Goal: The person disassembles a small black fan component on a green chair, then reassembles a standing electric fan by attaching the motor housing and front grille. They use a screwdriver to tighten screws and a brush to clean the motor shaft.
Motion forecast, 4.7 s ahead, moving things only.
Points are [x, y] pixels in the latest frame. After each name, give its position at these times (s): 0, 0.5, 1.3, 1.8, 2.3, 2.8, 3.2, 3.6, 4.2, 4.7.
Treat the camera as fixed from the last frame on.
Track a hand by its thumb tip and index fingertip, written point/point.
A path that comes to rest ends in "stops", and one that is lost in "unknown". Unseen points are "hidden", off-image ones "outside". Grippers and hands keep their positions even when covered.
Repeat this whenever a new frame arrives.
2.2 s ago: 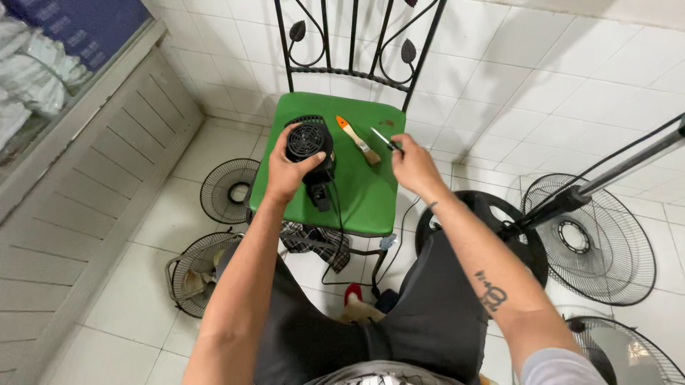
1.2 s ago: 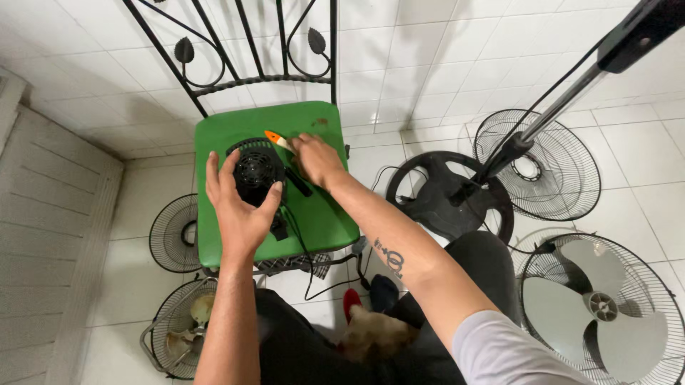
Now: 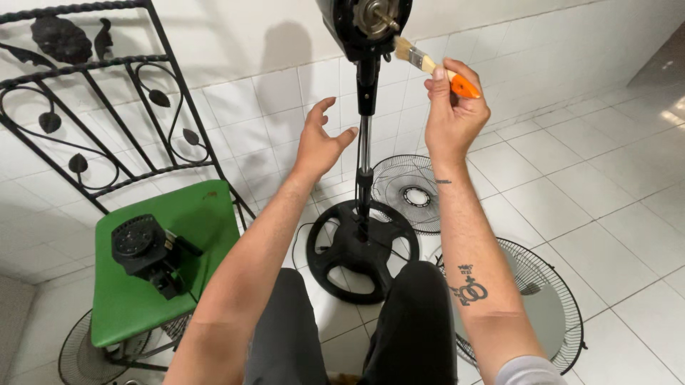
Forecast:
paintbrush with orange-tipped handle: [433, 68] [388, 89] [395, 69] [409, 6] [410, 1] [447, 3] [454, 65] [269, 202] [141, 244] [192, 222]
black-handled screwdriver: [185, 245] [185, 245] [185, 245] [185, 245] [185, 245] [185, 245] [185, 245] [185, 245] [181, 248] [243, 202]
black standing fan motor head: [364, 21] outside [354, 0] [364, 5] [354, 8] [376, 9] [365, 19] [376, 51] stops
left hand: [353, 134]/[331, 102] [370, 87]/[362, 69] [386, 86]/[352, 52] [384, 88]/[378, 65] [385, 80]/[365, 67] [400, 84]/[388, 52] [363, 89]/[332, 70] [261, 197]/[276, 195] [150, 245]/[150, 237] [202, 225]/[199, 217]
right hand: [441, 72]/[445, 62] [391, 94]/[394, 86] [403, 78]/[402, 73] [401, 25]/[412, 14] [404, 12]/[413, 7] [445, 7]/[455, 5] [462, 68]/[466, 65] [277, 211]/[270, 204] [171, 257]/[176, 238] [245, 209]/[240, 193]

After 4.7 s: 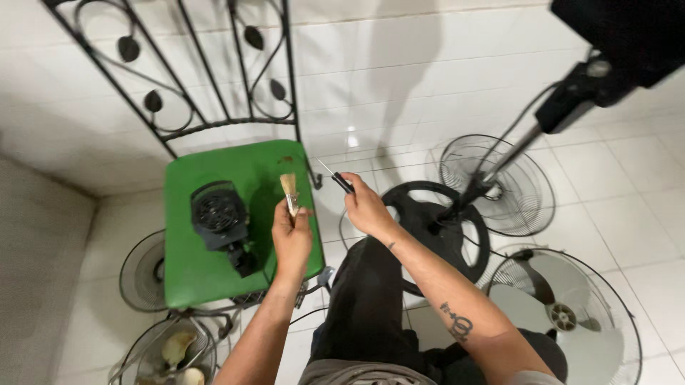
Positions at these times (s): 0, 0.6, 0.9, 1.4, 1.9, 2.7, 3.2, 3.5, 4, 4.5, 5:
paintbrush with orange-tipped handle: [292, 201] [567, 29] [572, 13] [513, 79] [538, 76] [532, 88] [536, 74] [495, 16] outside outside outside
black-handled screwdriver: [340, 180] outside [680, 133] [616, 137] [596, 132] [588, 127] [594, 123] outside outside outside outside
black standing fan motor head: [632, 32] [631, 23] [618, 24] [594, 30] [600, 29] [603, 46] [618, 4] outside outside outside [662, 12]
left hand: [303, 208]/[299, 196] [664, 80]/outside [667, 69]/outside [567, 76]/[552, 58] [574, 76]/[566, 76] [573, 90]/[567, 78] [577, 86]/[571, 69] [570, 12]/outside outside outside [683, 21]/outside
right hand: [349, 195]/[345, 173] outside outside [623, 156]/[639, 148] [600, 166]/[614, 130] [595, 150]/[601, 143] [610, 140]/[598, 138] outside outside outside outside

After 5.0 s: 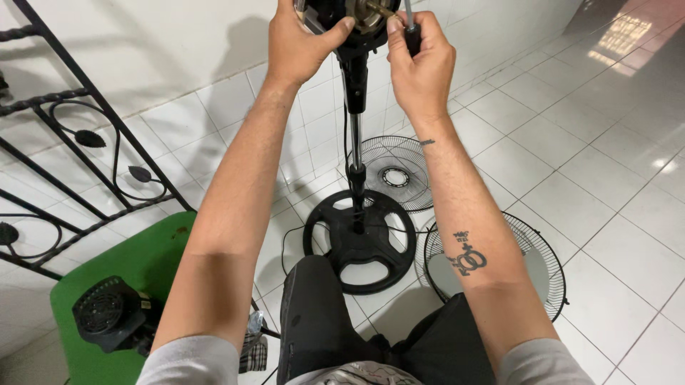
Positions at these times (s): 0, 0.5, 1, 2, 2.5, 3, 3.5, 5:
paintbrush with orange-tipped handle: [301, 11] [201, 155] [137, 272] [150, 276] [189, 264] stops
black-handled screwdriver: [411, 28] [300, 168] [182, 272] [262, 195] [262, 195] [262, 195] [262, 195] [277, 234]
black standing fan motor head: [348, 17] [325, 4] stops
left hand: [351, 21]/outside [219, 154]/[223, 154] [166, 284]/[149, 262] [194, 292]/[178, 271] [275, 242]/[275, 219] [359, 230]/[359, 218] [342, 225]/[339, 214] [280, 241]/[273, 237]
right hand: [392, 20]/[395, 26] [298, 174]/[296, 169] [192, 281]/[185, 264] [226, 251]/[217, 255] [338, 210]/[324, 220] [427, 217]/[417, 223] [387, 216]/[381, 223] [411, 221]/[417, 226]

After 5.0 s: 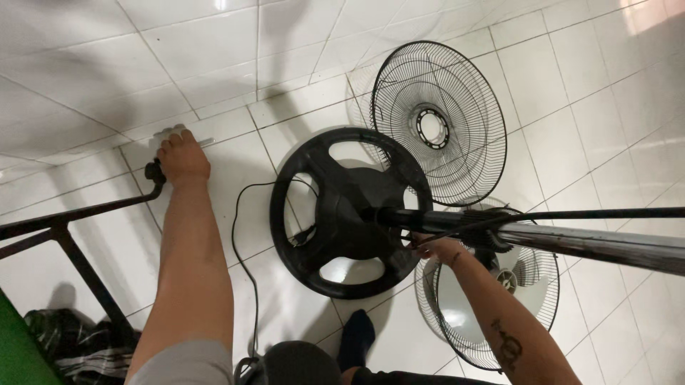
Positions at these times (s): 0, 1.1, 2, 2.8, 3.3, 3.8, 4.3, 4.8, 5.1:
black-handled screwdriver: [193, 148] [346, 112] hidden hidden hidden hidden outside outside outside
black wire rear fan grille: [437, 125] [564, 159] hidden hidden hidden hidden hidden hidden hidden
left hand: [195, 154]/[185, 140] [357, 101]/[354, 102] unknown
right hand: [403, 241]/[403, 244] [525, 222]/[503, 211] outside outside [633, 260]/[610, 219] [661, 308]/[628, 253] outside/[649, 317] outside/[592, 352] outside/[570, 366]

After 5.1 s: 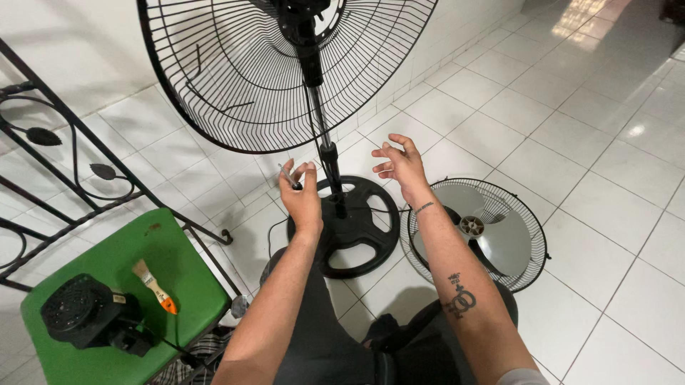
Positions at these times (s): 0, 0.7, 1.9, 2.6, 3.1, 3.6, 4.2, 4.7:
black-handled screwdriver: [292, 181] [333, 184] [393, 181] [410, 210] [402, 221] [404, 222] [403, 186] [397, 154]
left hand: [310, 165]/[292, 159] [354, 176]/[339, 171] [406, 183]/[405, 184] [421, 213]/[419, 213] [413, 225]/[410, 226] [414, 224]/[412, 225] [416, 188]/[413, 175] [410, 163]/[410, 160]
right hand: [386, 145]/[390, 138] [404, 162]/[405, 156] [473, 182]/[470, 185] [430, 220]/[431, 221] [417, 222]/[420, 224] [415, 228]/[417, 228] [427, 184]/[421, 186] [420, 165]/[411, 170]

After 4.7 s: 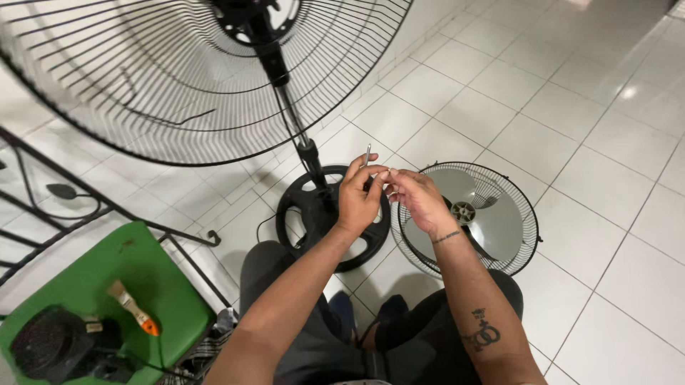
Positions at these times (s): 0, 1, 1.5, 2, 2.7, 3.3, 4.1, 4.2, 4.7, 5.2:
black-handled screwdriver: [366, 163] [389, 116] [389, 91] [374, 1] outside outside outside outside hidden hidden
black wire rear fan grille: [219, 43] [219, 43] [219, 43] outside outside outside outside outside hidden hidden
left hand: [381, 174]/[381, 170] [364, 116]/[369, 122] [317, 126]/[292, 102] [213, 132]/[196, 120] [190, 104]/[204, 98] [168, 115]/[183, 107] [118, 75]/[106, 78] [90, 48]/[104, 62] unknown
right hand: [393, 174]/[385, 179] [369, 125]/[370, 110] [363, 100]/[364, 97] outside/[348, 0] outside outside outside outside unknown

